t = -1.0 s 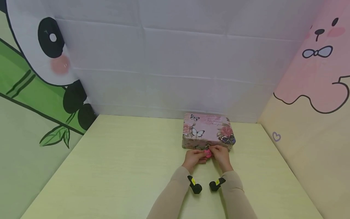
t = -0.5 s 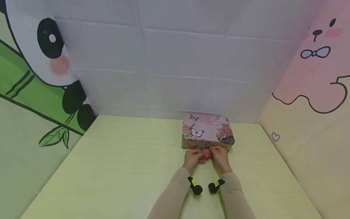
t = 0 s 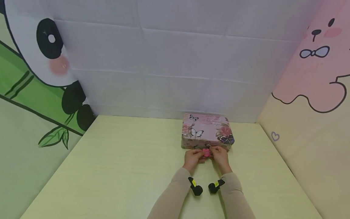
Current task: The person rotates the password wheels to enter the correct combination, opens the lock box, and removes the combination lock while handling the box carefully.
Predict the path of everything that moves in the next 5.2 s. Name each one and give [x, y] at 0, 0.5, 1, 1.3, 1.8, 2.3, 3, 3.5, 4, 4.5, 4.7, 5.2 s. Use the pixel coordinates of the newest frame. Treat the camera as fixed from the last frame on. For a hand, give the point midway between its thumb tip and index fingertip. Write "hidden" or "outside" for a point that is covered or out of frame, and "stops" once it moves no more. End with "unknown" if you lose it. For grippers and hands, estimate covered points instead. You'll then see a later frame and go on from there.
small pink combination padlock: [207, 153] [207, 152] [206, 152] [206, 152] [207, 151] [208, 152] [209, 154] [210, 157] [211, 161] [212, 168] [213, 170] [213, 174]
left hand: [200, 151] [200, 151] [200, 150] [199, 149] [200, 148] [200, 149] [201, 151] [203, 155] [204, 160] [205, 167] [206, 169] [206, 173]
right hand: [205, 148] [205, 148] [205, 148] [205, 149] [206, 148] [207, 149] [208, 150] [209, 153] [211, 157] [211, 163] [211, 165] [211, 168]

